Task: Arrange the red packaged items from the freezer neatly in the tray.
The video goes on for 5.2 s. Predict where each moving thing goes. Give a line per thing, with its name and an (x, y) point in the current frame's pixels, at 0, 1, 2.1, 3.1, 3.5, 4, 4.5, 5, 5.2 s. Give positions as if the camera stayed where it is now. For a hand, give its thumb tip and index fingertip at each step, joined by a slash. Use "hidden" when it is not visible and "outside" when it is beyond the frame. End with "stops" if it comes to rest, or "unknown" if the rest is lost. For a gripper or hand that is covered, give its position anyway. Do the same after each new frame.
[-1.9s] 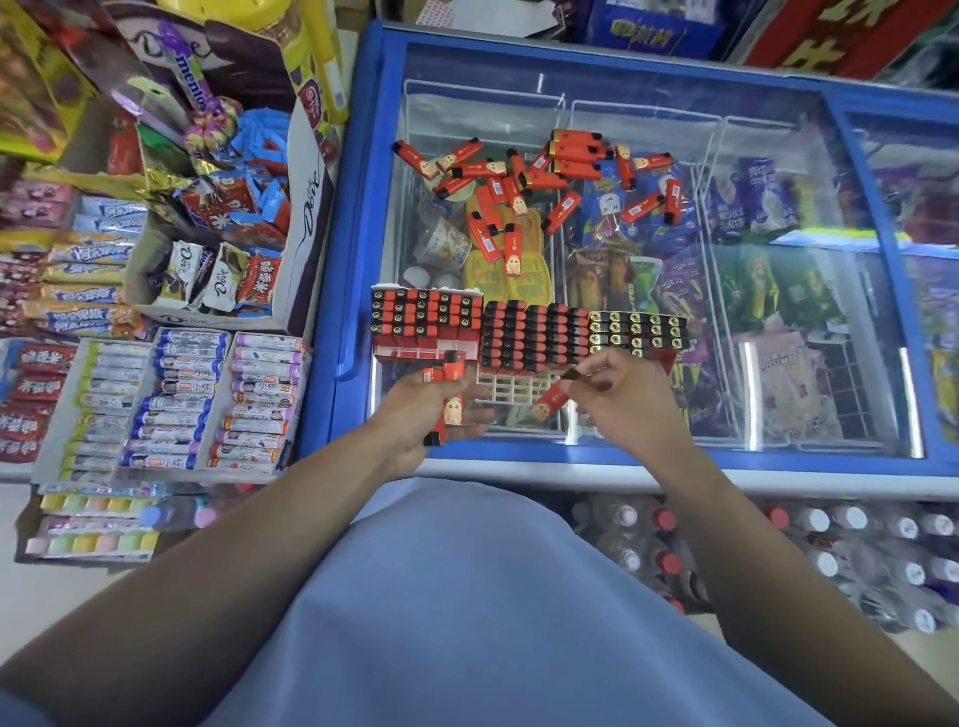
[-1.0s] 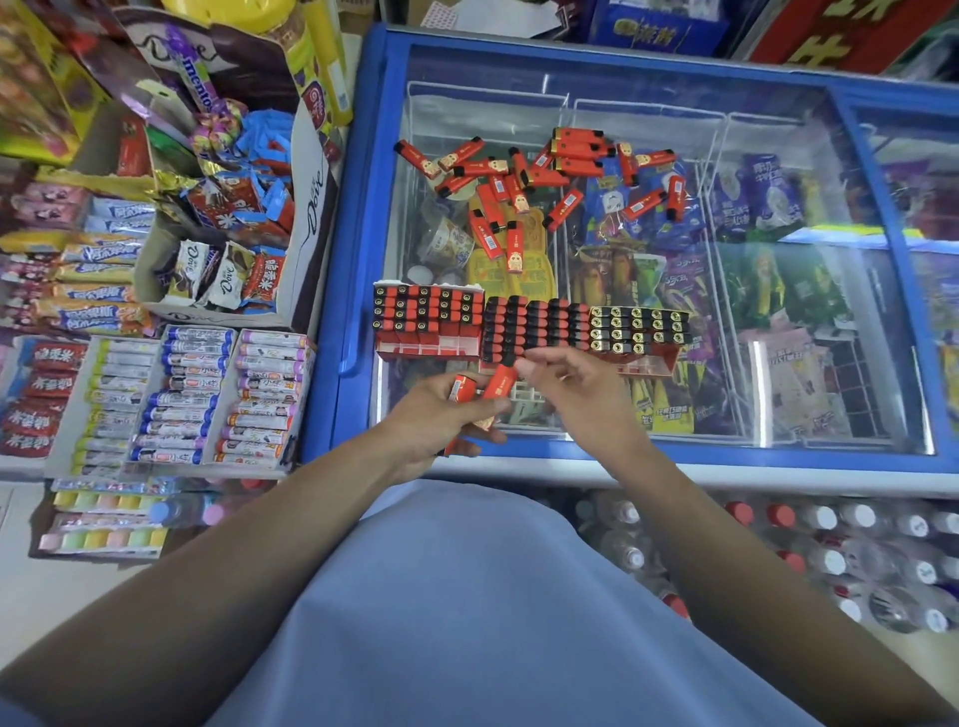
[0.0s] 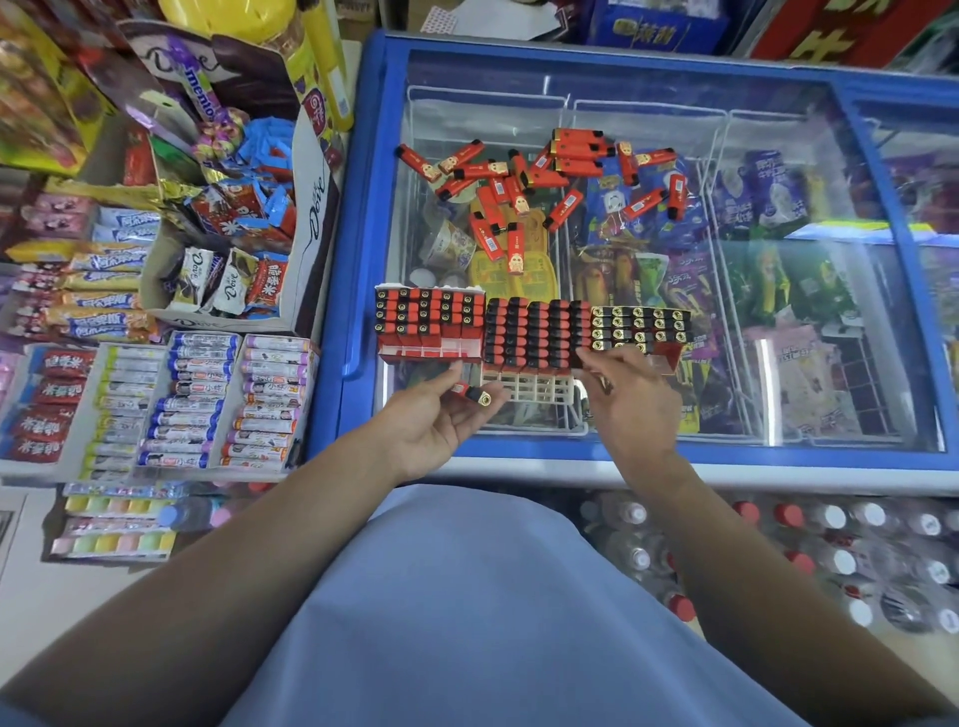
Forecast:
red lighter: (472, 394) (687, 359) (665, 348) hidden hidden hidden hidden hidden hidden
bunch of red lighters: (502, 210) (502, 210) (502, 210) (502, 210) (502, 210) (488, 191) (505, 200) (524, 224) (534, 234)
left hand: (469, 367)/(480, 376) (588, 404)/(627, 330) (574, 407)/(622, 329) (559, 273)/(560, 224) (532, 248)/(470, 192) (495, 231)/(465, 189) (479, 175)/(471, 160) (531, 183)/(487, 166) (543, 189)/(492, 168)
right hand: (577, 370)/(582, 353) (689, 360)/(680, 362) (674, 339)/(671, 348) (625, 255)/(626, 257) (556, 218)/(548, 189) (510, 202)/(512, 150) (518, 237)/(512, 185) (554, 207)/(579, 178) (557, 226)/(580, 194)

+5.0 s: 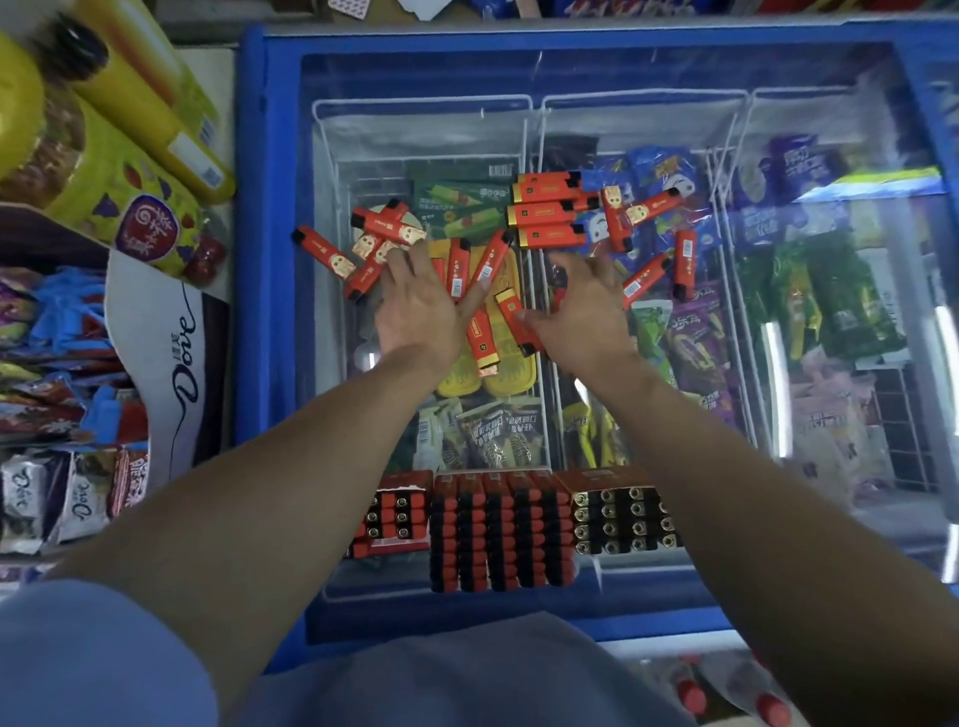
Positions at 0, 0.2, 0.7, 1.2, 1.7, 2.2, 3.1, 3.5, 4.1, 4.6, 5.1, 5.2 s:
bunch of red lighters: (482, 318) (497, 330) (492, 322) (448, 373) (376, 542) (367, 619) (353, 650) (381, 680) (357, 668) (377, 642) (419, 643) (423, 639)
red lighter: hidden hidden hidden hidden (542, 598) (484, 621) (456, 596) hidden hidden hidden hidden hidden
red lighter: hidden hidden hidden hidden hidden hidden hidden hidden (429, 640) (540, 638) (701, 554) (689, 546)
red lighter: (457, 268) (466, 275) (490, 264) stops
red lighter: (490, 261) (492, 264) (516, 263) stops
left hand: (484, 279)/(423, 252) (501, 292)/(429, 256) (490, 317)/(463, 306) (467, 340)/(471, 354) (421, 568)/(417, 551) (411, 635)/(405, 629) (390, 653)/(382, 656) outside/(424, 695) (397, 697)/(409, 659) (410, 650)/(420, 606) (454, 667)/(472, 598) (460, 659)/(475, 593)
right hand: (518, 313)/(551, 260) (524, 334)/(553, 279) (500, 335)/(492, 326) (469, 354)/(461, 357) (512, 588)/(525, 585) (472, 635)/(470, 611) (462, 604)/(458, 595) (408, 669)/(421, 594) (431, 681)/(429, 651) (553, 625)/(545, 615) (735, 564)/(731, 556) (725, 551)/(719, 547)

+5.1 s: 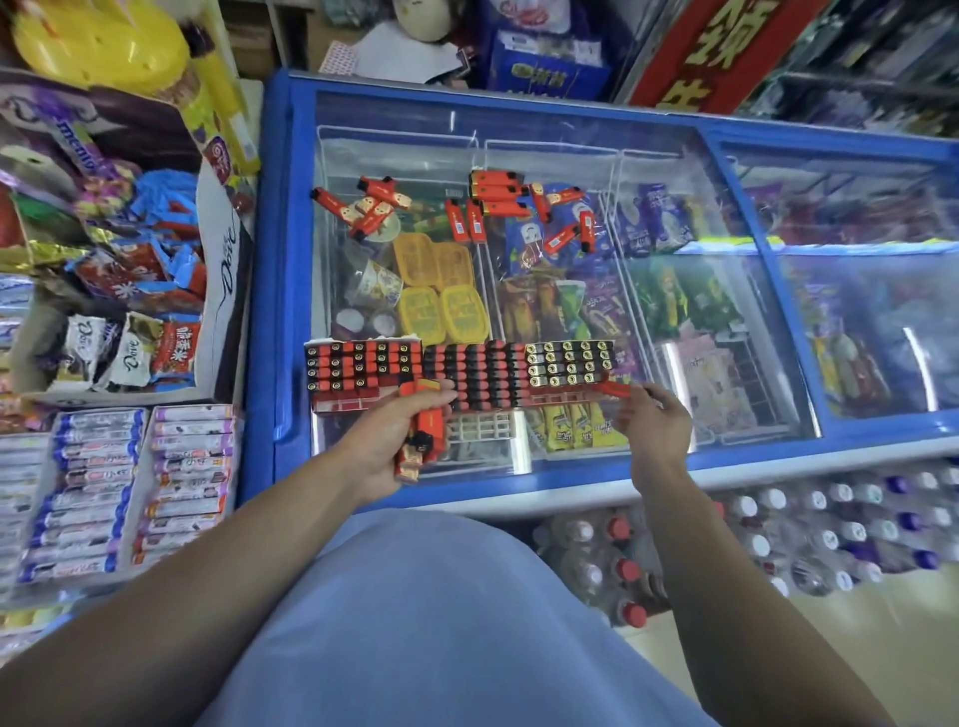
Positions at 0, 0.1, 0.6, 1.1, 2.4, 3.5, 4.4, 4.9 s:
bunch of red lighters: (423, 427) (425, 425) (435, 420) (424, 420) (340, 449) (353, 454) (365, 452) (378, 457)
red lighter: hidden hidden hidden (449, 419) (390, 382) (417, 376) hidden hidden
red lighter: hidden hidden hidden hidden hidden hidden (389, 429) (513, 423)
left hand: (457, 397)/(461, 389) (460, 394)/(463, 386) (465, 380)/(473, 382) (451, 390)/(459, 390) (358, 414)/(362, 404) (358, 424)/(371, 421) (378, 407)/(387, 398) (381, 408)/(403, 407)
right hand: (634, 388)/(632, 388) (627, 382)/(624, 386) (614, 370)/(616, 373) (433, 455)/(438, 383) (399, 389)/(386, 370) (417, 384)/(419, 369) (374, 444)/(405, 419) (481, 427)/(490, 423)

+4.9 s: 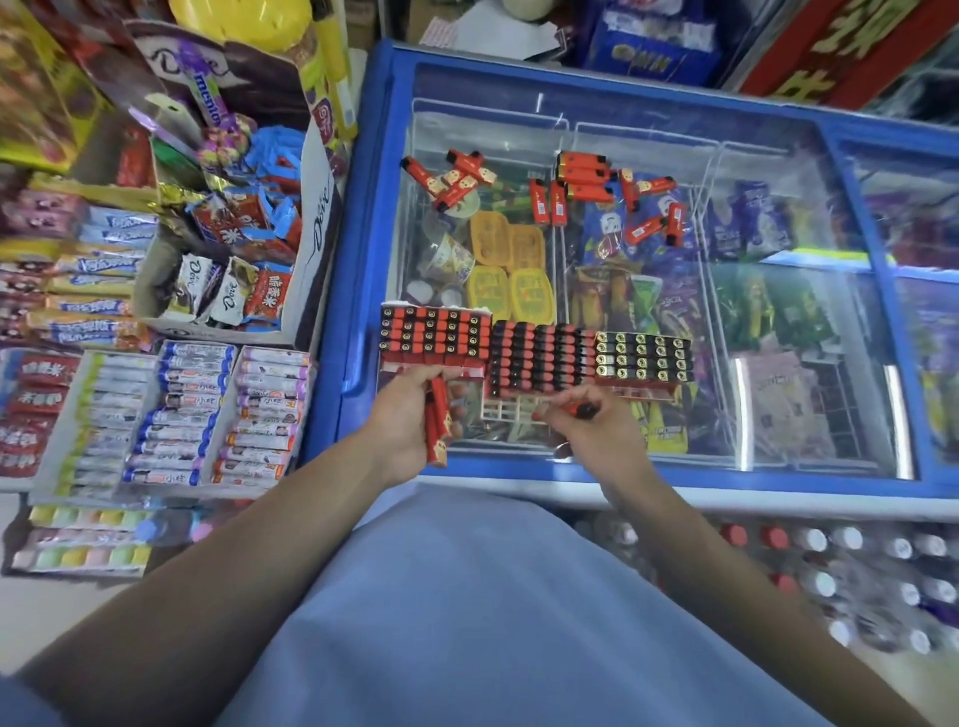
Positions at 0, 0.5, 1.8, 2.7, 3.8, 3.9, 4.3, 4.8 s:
bunch of red lighters: (437, 421) (442, 424) (443, 436) (494, 428) hidden hidden hidden hidden
red lighter: (575, 408) (534, 399) hidden hidden hidden hidden hidden hidden
left hand: (446, 374)/(467, 377) (466, 376)/(474, 381) (451, 419)/(449, 400) (509, 423)/(515, 414) (510, 478)/(532, 384) (516, 478)/(533, 386) (523, 273)/(504, 210) (589, 206)/(589, 140)
right hand: (542, 407)/(551, 405) (524, 407)/(529, 392) (549, 411)/(559, 409) (545, 382)/(550, 387) (563, 410)/(562, 390) (560, 410)/(563, 388) (581, 287)/(583, 253) (631, 216)/(663, 196)

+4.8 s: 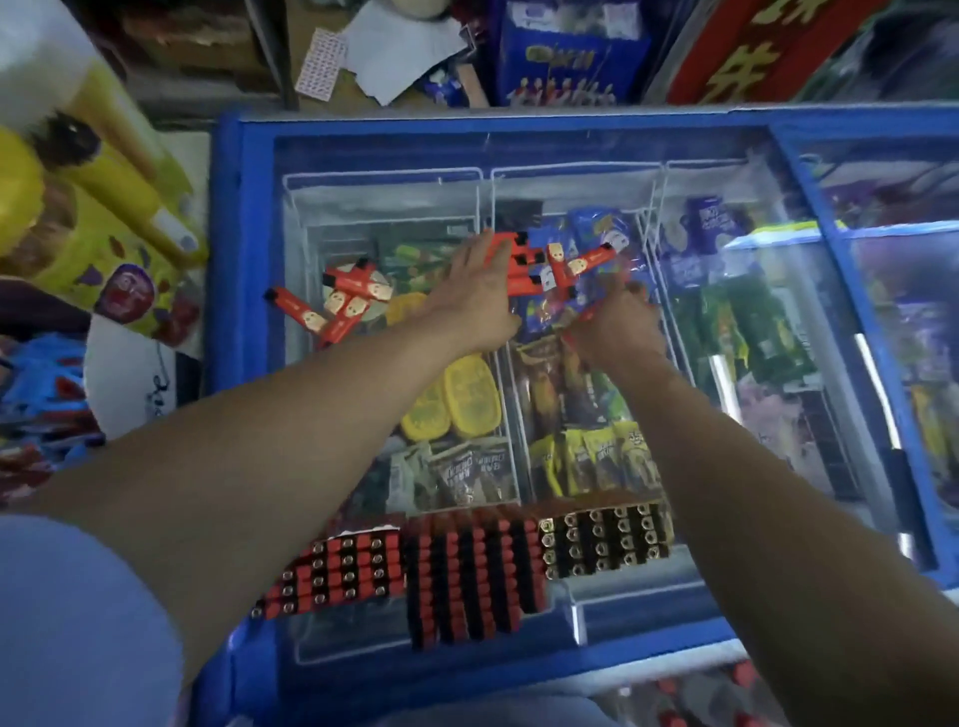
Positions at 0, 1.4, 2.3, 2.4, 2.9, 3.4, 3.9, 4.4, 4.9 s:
bunch of red lighters: (518, 265) (482, 414) (338, 706) (350, 715) outside outside outside outside outside
red lighter: hidden (553, 373) (524, 675) (534, 675) (535, 623) (543, 614) (557, 621) (537, 628) (534, 634)
left hand: (513, 320)/(500, 234) (532, 396)/(528, 373) (392, 683)/(393, 645) (403, 697)/(405, 647) (438, 721)/(426, 647) outside/(426, 652) (437, 725)/(423, 666) outside/(405, 691) outside
right hand: (567, 318)/(603, 281) (525, 349)/(514, 323) (493, 687)/(529, 677) (499, 681)/(522, 680) (536, 622)/(543, 618) (540, 625)/(545, 620) (579, 617)/(593, 597) (558, 620)/(566, 629) (544, 648)/(536, 630)

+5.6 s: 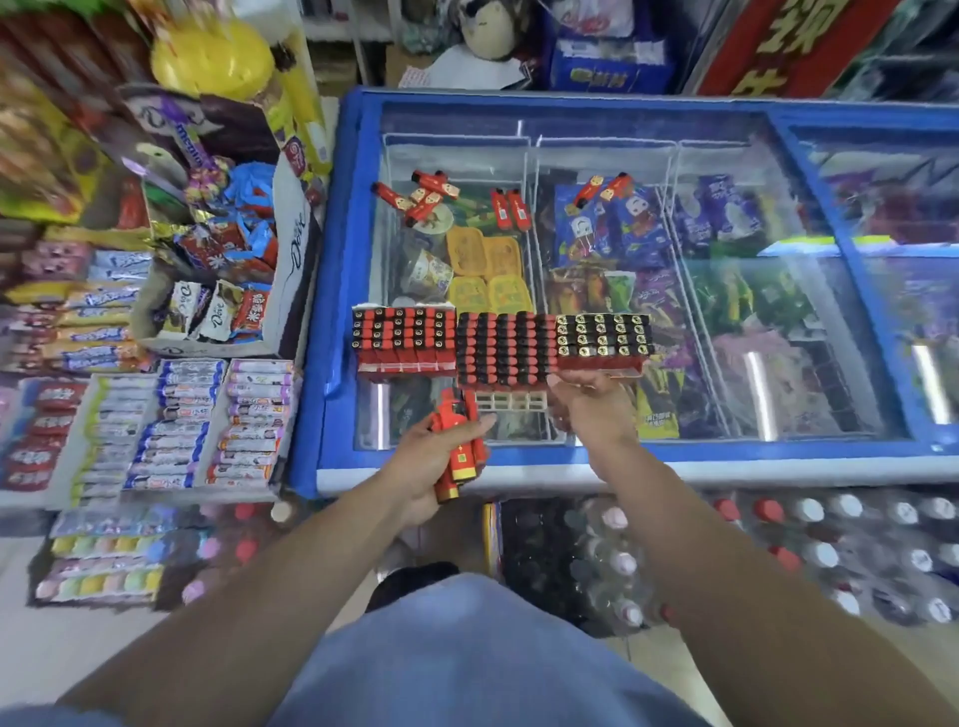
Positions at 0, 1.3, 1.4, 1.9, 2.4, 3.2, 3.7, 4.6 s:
bunch of red lighters: (458, 439) (417, 448) (410, 448) (405, 446) (418, 438) (422, 445) (395, 453) (337, 453)
red lighter: hidden hidden hidden hidden (430, 448) (469, 410) (427, 409) (361, 356)
left hand: (498, 422)/(484, 421) (449, 420)/(438, 423) (439, 418)/(433, 422) (433, 420)/(427, 419) (443, 409)/(446, 416) (436, 421)/(442, 418) (413, 426)/(418, 426) (349, 431)/(354, 424)
right hand: (550, 376)/(561, 378) (482, 409)/(482, 396) (485, 407)/(484, 393) (469, 398)/(465, 386) (442, 392)/(440, 384) (476, 400)/(483, 393) (408, 414)/(424, 402) (366, 359)/(367, 342)

